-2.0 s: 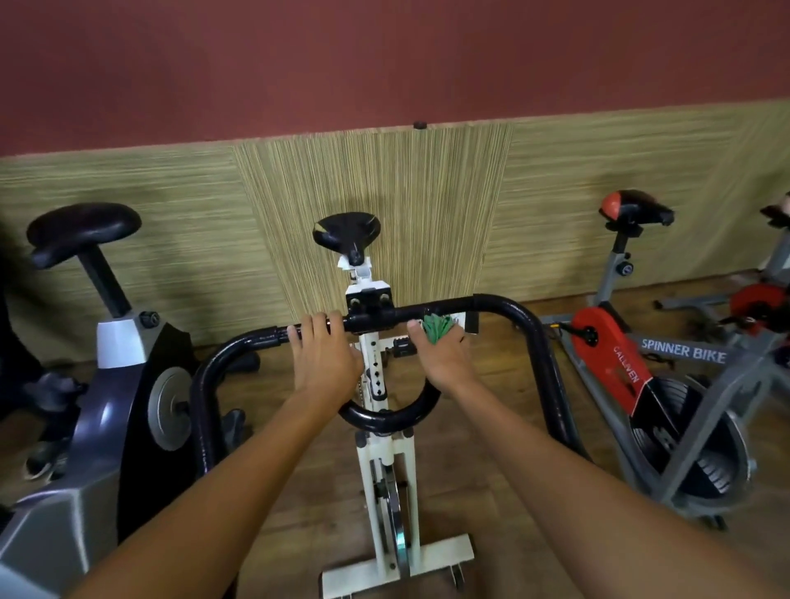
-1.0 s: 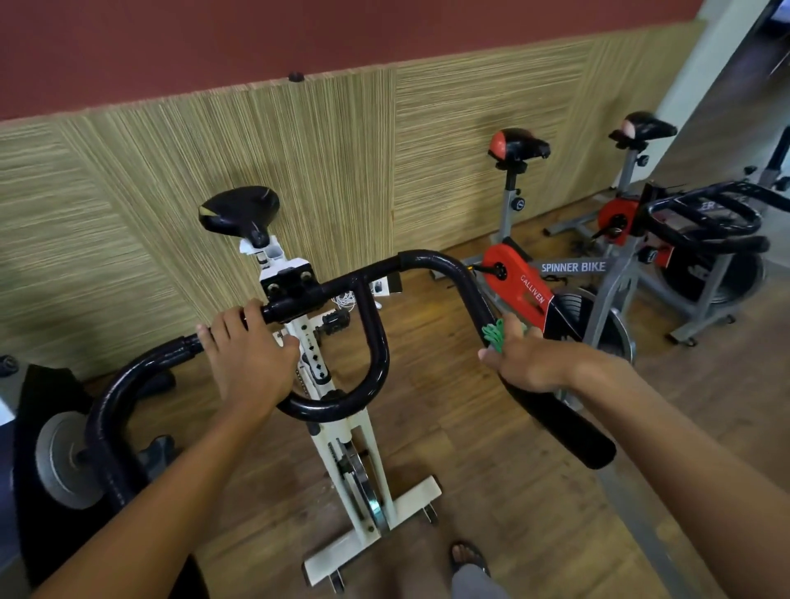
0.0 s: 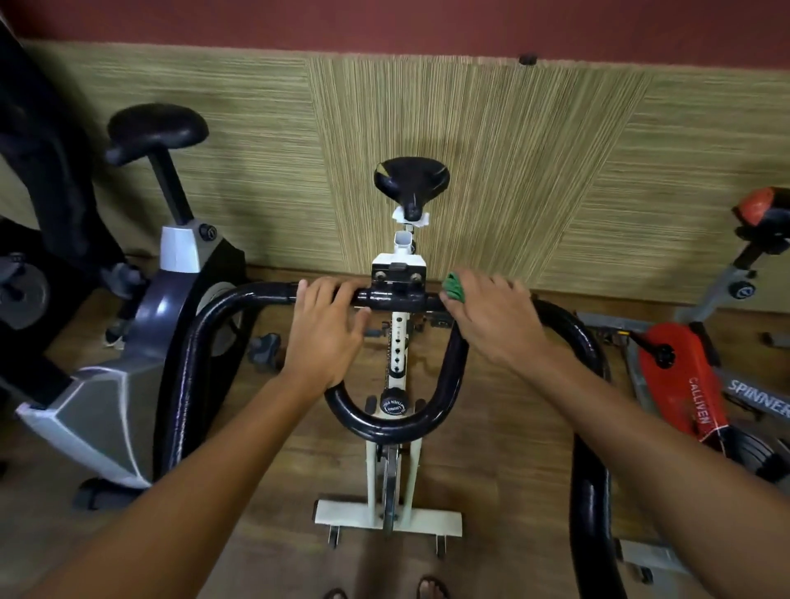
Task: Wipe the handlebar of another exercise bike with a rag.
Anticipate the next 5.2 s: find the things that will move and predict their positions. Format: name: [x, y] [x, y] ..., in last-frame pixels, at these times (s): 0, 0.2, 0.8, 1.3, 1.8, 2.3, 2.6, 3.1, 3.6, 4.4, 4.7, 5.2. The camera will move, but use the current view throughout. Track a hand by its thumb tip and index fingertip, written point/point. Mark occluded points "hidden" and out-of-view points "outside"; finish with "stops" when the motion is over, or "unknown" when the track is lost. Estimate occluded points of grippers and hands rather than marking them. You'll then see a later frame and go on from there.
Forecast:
green rag: [454, 288] [448, 294] [411, 424] [309, 348] [306, 285] [292, 285] [238, 287] [213, 297] [150, 390] [123, 504] [84, 577] [41, 588]
left hand: [365, 303]/[361, 276] [367, 303]/[362, 274] [322, 297]/[297, 249] [220, 309]/[226, 297] [220, 309]/[225, 293] [217, 309]/[227, 293] [203, 290]/[222, 293] [131, 309]/[184, 314] [101, 314]/[157, 337] [193, 327]/[200, 324] [196, 330]/[203, 331] [200, 329]/[210, 330]
right hand: [445, 291]/[454, 270] [443, 301]/[440, 271] [389, 440]/[378, 393] [299, 364]/[295, 315] [302, 297]/[295, 257] [289, 295]/[288, 266] [216, 291]/[228, 262] [186, 307]/[216, 282] [127, 402]/[147, 386] [69, 537]/[113, 469] outside/[89, 540] outside

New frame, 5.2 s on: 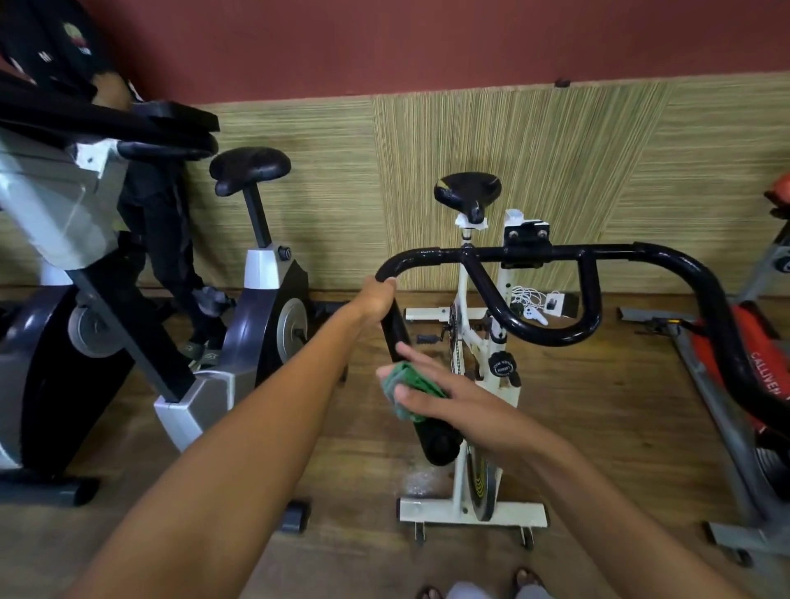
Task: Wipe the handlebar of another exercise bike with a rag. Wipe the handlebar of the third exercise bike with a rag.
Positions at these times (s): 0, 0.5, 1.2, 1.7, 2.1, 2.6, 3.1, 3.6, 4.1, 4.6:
green rag: [411, 389] [417, 365] [520, 293] outside outside outside outside outside outside outside
left hand: [391, 278]/[385, 285] [389, 280]/[380, 283] [479, 217]/[468, 229] outside outside outside outside outside outside outside
right hand: [381, 390]/[367, 364] [396, 335]/[392, 371] [492, 263]/[487, 280] outside outside outside outside outside outside outside

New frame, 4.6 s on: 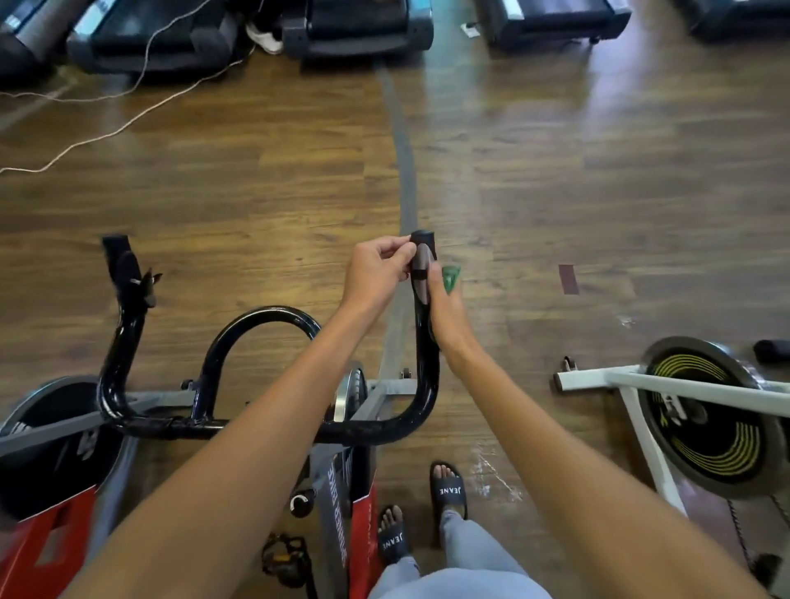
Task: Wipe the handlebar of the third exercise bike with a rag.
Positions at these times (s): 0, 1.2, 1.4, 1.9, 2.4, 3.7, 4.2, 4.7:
green rag: [451, 279] [424, 426] [420, 427] [454, 243] [447, 309] [410, 305] [408, 296] [446, 375]
left hand: [409, 247]/[416, 240] [423, 254]/[414, 264] [425, 252]/[418, 263] [423, 252]/[425, 256] [402, 245]/[404, 244] [409, 244]/[446, 266] [395, 226]/[447, 245] [429, 332]/[452, 363]
right hand: [427, 260]/[422, 268] [430, 404]/[430, 404] [425, 398]/[433, 399] [438, 226]/[418, 247] [456, 261]/[424, 280] [425, 207]/[420, 206] [420, 211]/[425, 219] [427, 210]/[421, 219]

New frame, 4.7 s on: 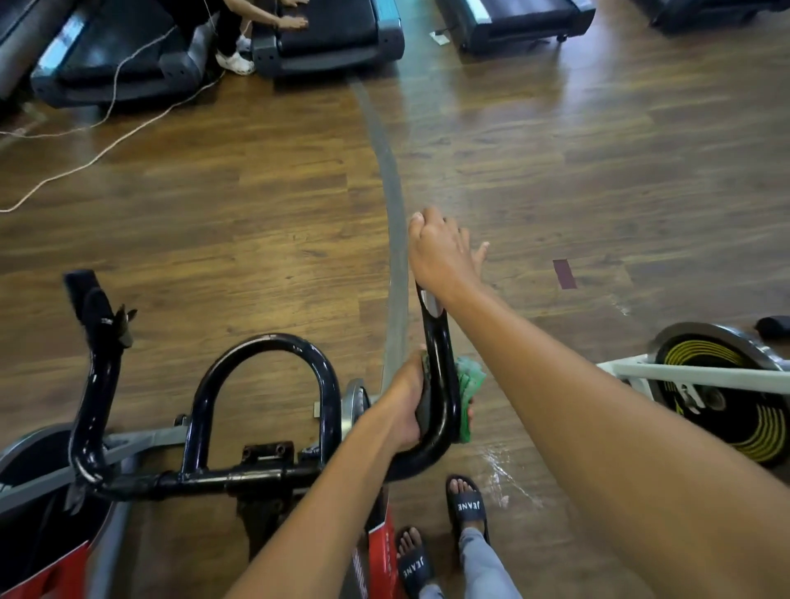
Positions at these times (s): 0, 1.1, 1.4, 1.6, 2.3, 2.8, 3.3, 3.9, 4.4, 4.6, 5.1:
green rag: [464, 395] [418, 241] [423, 266] [427, 282] [432, 432] [400, 281] [426, 290] [443, 378] [399, 455] [383, 462] [338, 439]
left hand: [440, 349]/[470, 381] [401, 211]/[427, 240] [402, 237]/[437, 271] [406, 252]/[443, 284] [456, 432]/[422, 442] [407, 262]/[407, 274] [454, 278]/[391, 289] [470, 379]/[415, 378] [449, 475]/[410, 423] [423, 488]/[398, 429] [336, 411]/[361, 388]
right hand: [427, 216]/[419, 226] [415, 218]/[404, 225] [415, 222]/[403, 233] [415, 224]/[401, 235] [422, 232]/[411, 246] [417, 225]/[395, 249] [416, 236]/[397, 245] [419, 240]/[404, 256] [424, 238]/[413, 260] [430, 231]/[423, 242] [363, 359]/[327, 367]

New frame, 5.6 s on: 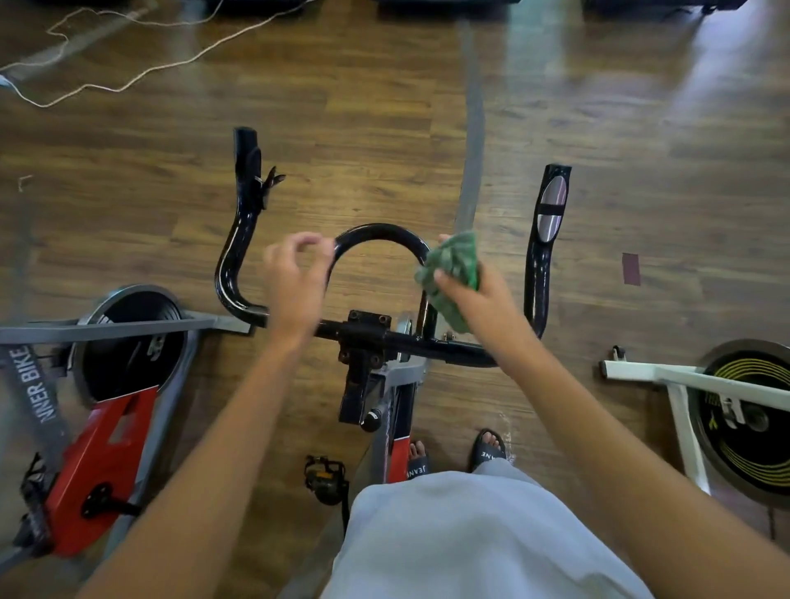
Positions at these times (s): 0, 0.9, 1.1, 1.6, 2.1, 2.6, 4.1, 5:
green rag: [451, 279] [421, 337] [408, 314] [405, 248] [305, 303] [302, 289] [433, 290] [432, 307]
left hand: [333, 240]/[327, 239] [257, 252]/[218, 243] [254, 252]/[218, 243] [257, 249]/[218, 240] [232, 260]/[215, 241] [232, 262]/[215, 241] [243, 257]/[219, 244] [238, 253]/[218, 241]
right hand: [434, 277]/[431, 251] [433, 351]/[410, 300] [398, 323]/[414, 274] [383, 260]/[411, 225] [291, 302]/[297, 286] [275, 286]/[295, 284] [434, 246]/[452, 254] [432, 254]/[402, 282]

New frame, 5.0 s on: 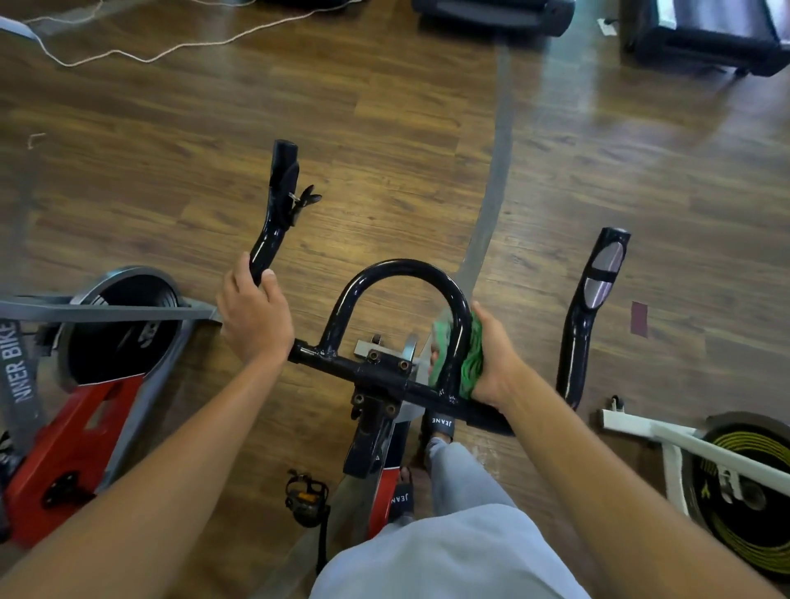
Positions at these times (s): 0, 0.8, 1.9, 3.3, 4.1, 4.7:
green rag: [459, 356] [365, 294] [431, 386] [350, 376] [308, 355] [306, 356]
right hand: [466, 298]/[431, 324] [319, 324]/[343, 329] [405, 426]/[390, 363] [352, 373]/[334, 340] [328, 375]/[302, 325] [330, 374]/[303, 323]

